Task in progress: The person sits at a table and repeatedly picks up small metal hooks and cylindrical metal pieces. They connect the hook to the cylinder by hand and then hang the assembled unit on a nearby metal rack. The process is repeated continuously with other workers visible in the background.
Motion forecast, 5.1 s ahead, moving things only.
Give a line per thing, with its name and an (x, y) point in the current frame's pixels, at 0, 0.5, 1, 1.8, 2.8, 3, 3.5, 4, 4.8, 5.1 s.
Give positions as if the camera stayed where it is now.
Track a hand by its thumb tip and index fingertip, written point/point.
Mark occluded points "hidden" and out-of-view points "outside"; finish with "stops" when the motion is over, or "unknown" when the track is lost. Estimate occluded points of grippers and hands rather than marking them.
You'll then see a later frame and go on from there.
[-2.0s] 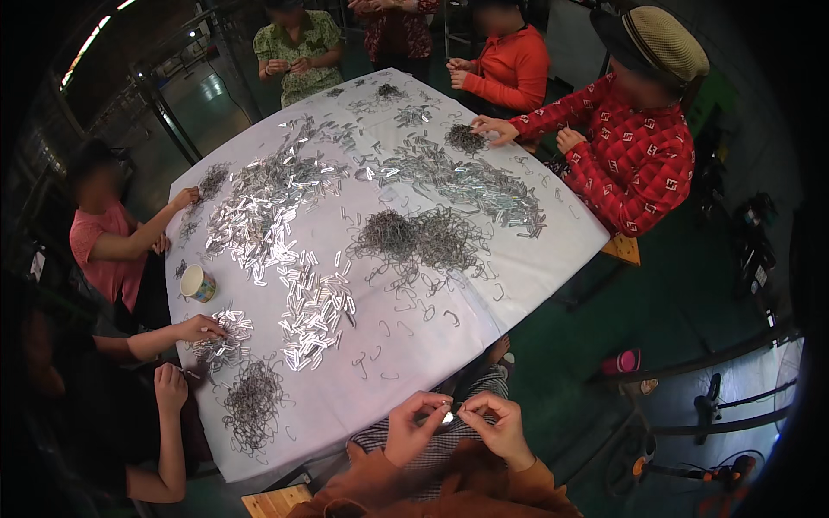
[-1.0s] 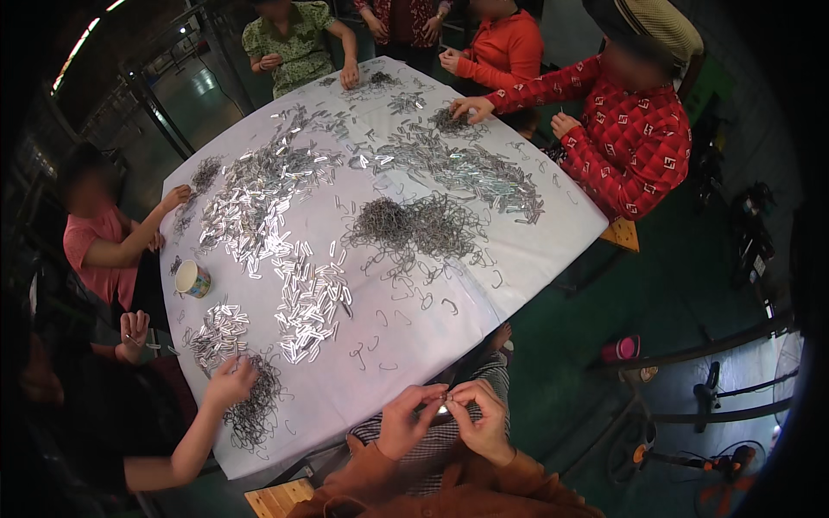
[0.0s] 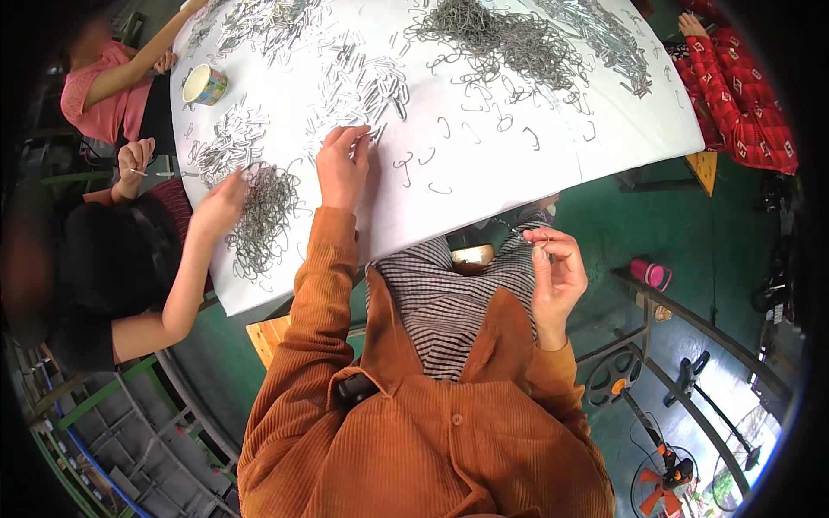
chain of linked metal hooks and pieces: (513, 229) (506, 232) (507, 231) (511, 237) (514, 248) (517, 241) (527, 235) (527, 226) (504, 237) (506, 234)
left hand: (365, 138)/(368, 128) (373, 132)/(375, 127) (501, 224)/(501, 213) (505, 242)/(508, 228) (508, 250)/(514, 241) (510, 247)/(514, 233) (511, 242)/(515, 207) (393, 141)/(395, 119) (373, 146)/(372, 141) (373, 149)/(373, 144)
right hand: (535, 247)/(539, 249) (523, 241)/(528, 243) (509, 247)/(515, 245) (509, 249)/(515, 248) (550, 124)/(547, 120) (552, 199)/(551, 200) (535, 231)/(538, 231) (521, 238)/(530, 240) (514, 248)/(522, 247) (521, 244)/(525, 246)

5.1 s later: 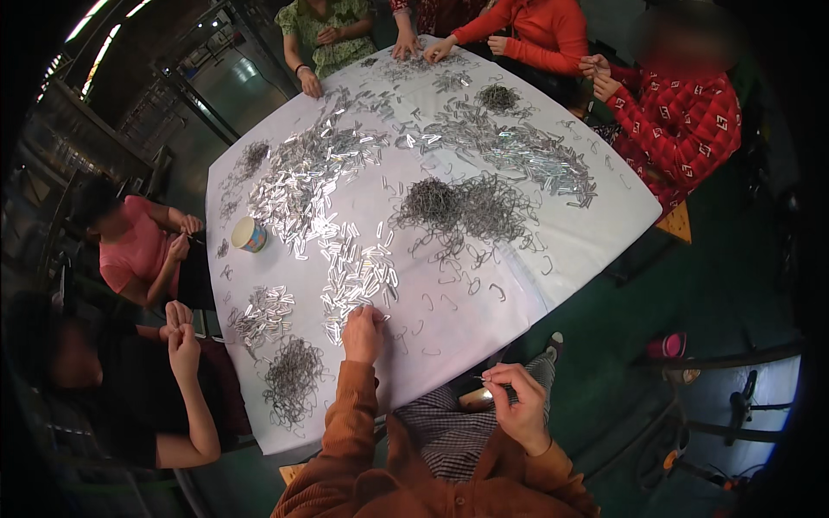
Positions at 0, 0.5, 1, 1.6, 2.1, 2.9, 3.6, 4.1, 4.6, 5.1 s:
chain of linked metal hooks and pieces: (478, 377) (487, 378) (487, 384) (487, 376) (480, 364) (476, 369) (472, 376) (476, 378) (502, 390) (500, 392)
left hand: (378, 323)/(378, 319) (375, 315)/(376, 313) (381, 321)/(383, 314) (378, 321)/(384, 309) (416, 322)/(418, 310) (469, 365)/(472, 362) (468, 381)/(471, 371) (473, 377)/(474, 370) (497, 392)/(503, 384) (496, 396)/(501, 389)
right hand: (492, 381)/(495, 382) (492, 385)/(494, 384) (497, 388)/(495, 386) (494, 383)/(495, 380) (478, 377)/(486, 375) (474, 383)/(484, 380) (467, 385)/(478, 383) (470, 384)/(481, 382) (507, 398)/(510, 390) (491, 258)/(494, 252)

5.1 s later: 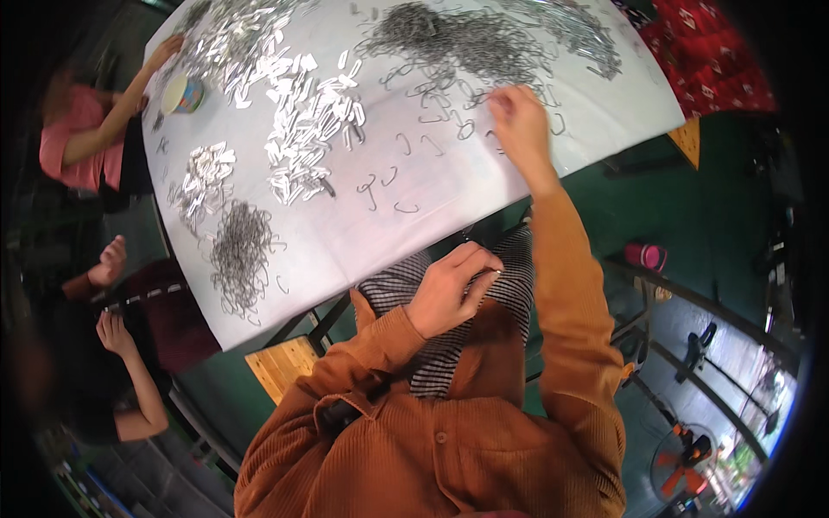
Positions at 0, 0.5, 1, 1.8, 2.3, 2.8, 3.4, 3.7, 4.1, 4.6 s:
chain of linked metal hooks and pieces: (495, 271) (470, 259) (486, 263) (497, 266) (485, 255) (488, 252) (487, 247) (479, 253) (479, 249) (490, 262)
curved wire hook: hidden (445, 53) (511, 172) (505, 259) hidden hidden hidden hidden hidden hidden
small shiny metal cylinder: hidden hidden hidden hidden hidden hidden (394, 194) (471, 227) (477, 243) hidden
left hand: (489, 276)/(497, 268) (466, 257)/(466, 254) (478, 267)/(481, 258) (488, 271)/(488, 243) (372, 216)/(374, 200) (330, 188)/(326, 184) (392, 200)/(392, 192) (469, 234)/(466, 217) (474, 250)/(474, 238) (482, 267)/(486, 256)
right hand: (490, 102)/(494, 96) (443, 80)/(442, 80) (518, 170)/(509, 165) (509, 262)/(512, 258) (516, 272)/(525, 273) (506, 266)/(513, 264) (490, 261)/(496, 259) (482, 258)/(489, 255) (482, 258)/(486, 252) (466, 89)/(468, 86)

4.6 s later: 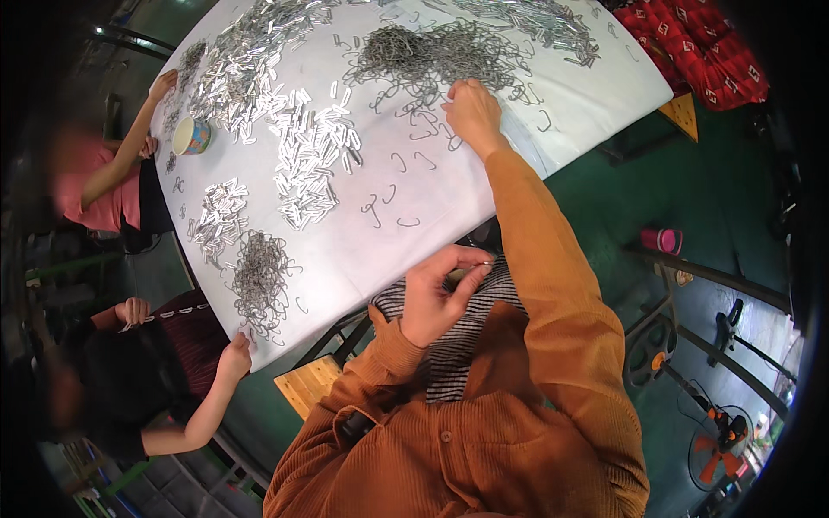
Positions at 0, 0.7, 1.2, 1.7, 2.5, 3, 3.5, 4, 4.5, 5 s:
chain of linked metal hooks and pieces: (488, 263) (495, 270) (497, 271) (500, 274) (485, 255) (500, 244) (508, 236) (514, 235) (510, 253) (517, 234)
curved wire hook: hidden hidden hidden (453, 106) (505, 256) (508, 239) (524, 227) (517, 231) (572, 248) (571, 232)
left hand: (481, 269)/(484, 258) (487, 275)/(491, 266) (490, 276)/(491, 266) (493, 278)/(497, 269) (483, 262)/(482, 249) (494, 252)/(495, 239) (501, 245)/(501, 228) (511, 245)/(511, 221) (358, 197)/(358, 181) (329, 191)/(331, 181)
right hand: (453, 100)/(454, 97) (456, 97)/(445, 87) (469, 102)/(464, 96) (463, 113)/(460, 107) (504, 266)/(506, 262) (505, 249)/(512, 245) (518, 241)/(522, 237) (519, 234)/(525, 230) (559, 254)/(567, 255) (563, 236)/(567, 234)

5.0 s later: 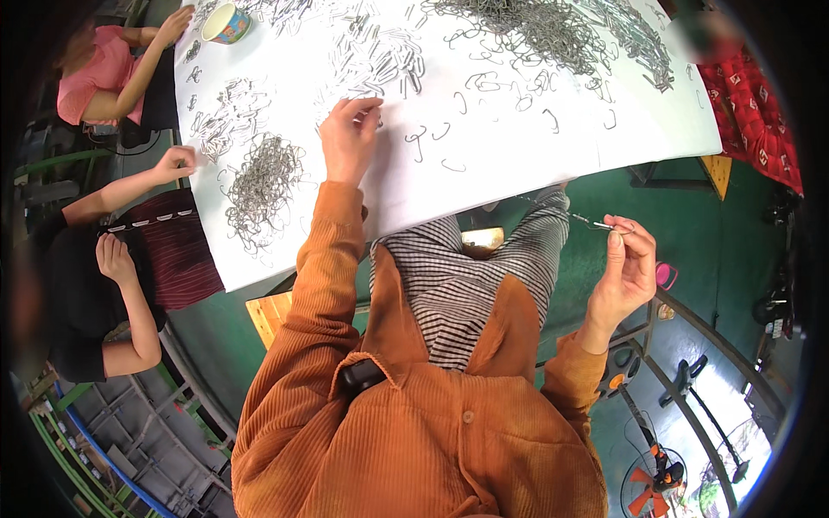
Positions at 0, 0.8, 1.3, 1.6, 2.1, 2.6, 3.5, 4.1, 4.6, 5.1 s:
chain of linked metal hooks and pieces: (570, 214) (547, 211) (558, 210) (559, 224) (552, 226) (553, 233) (585, 202) (657, 220) (743, 352) (721, 432)
small shiny metal cylinder: hidden (539, 178) (560, 202) hidden hidden hidden hidden hidden hidden hidden
curved wire hook: hidden hidden hidden hidden hidden (546, 65) (600, 196) (699, 234) hidden hidden
left hand: (374, 109)/(379, 100) (530, 183)/(536, 167) (558, 213)/(556, 201) (549, 225)/(555, 216) (544, 230)/(550, 222) (542, 235)/(548, 224) (578, 207)/(585, 181) (590, 181)/(604, 157) (588, 182)/(637, 160) (577, 167)/(629, 153)
right hand: (613, 233)/(618, 231) (564, 221)/(571, 219) (558, 221)/(566, 218) (591, 166)/(588, 154) (538, 73)/(541, 69) (541, 62)/(542, 64) (598, 206)/(599, 206) (686, 242)/(691, 240) unknown

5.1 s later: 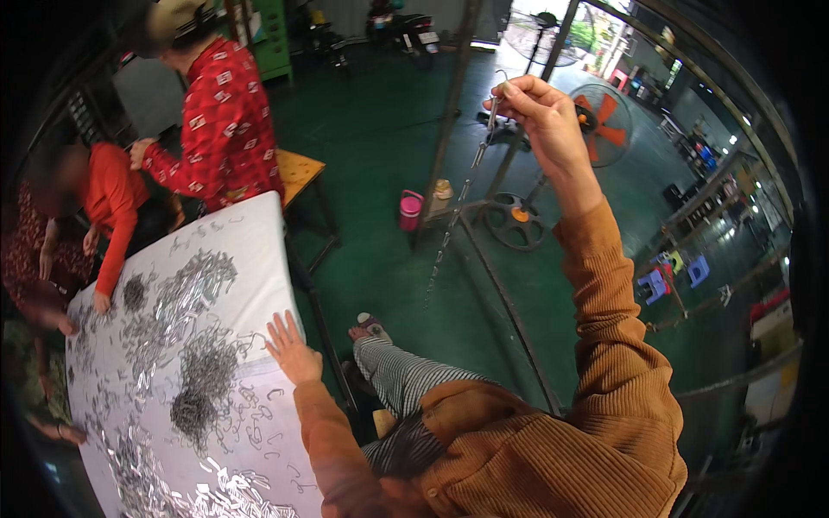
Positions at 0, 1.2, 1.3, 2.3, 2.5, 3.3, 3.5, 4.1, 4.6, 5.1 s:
chain of linked metal hooks and pieces: (465, 189) (686, 259) (684, 257) (680, 252) (677, 255) (658, 272) (658, 272) hidden hidden hidden
left hand: (308, 354)/(287, 313) (287, 349)/(274, 307) (286, 349)/(273, 307) (278, 349)/(268, 309) (280, 348)/(272, 309) (274, 349)/(266, 310) (275, 348)/(268, 310) (291, 354)/(278, 315) (293, 357)/(281, 315) unknown
right hand: (506, 85)/(499, 90) (735, 165)/(733, 165) (738, 166)/(736, 166) (776, 149)/(772, 153) unknown

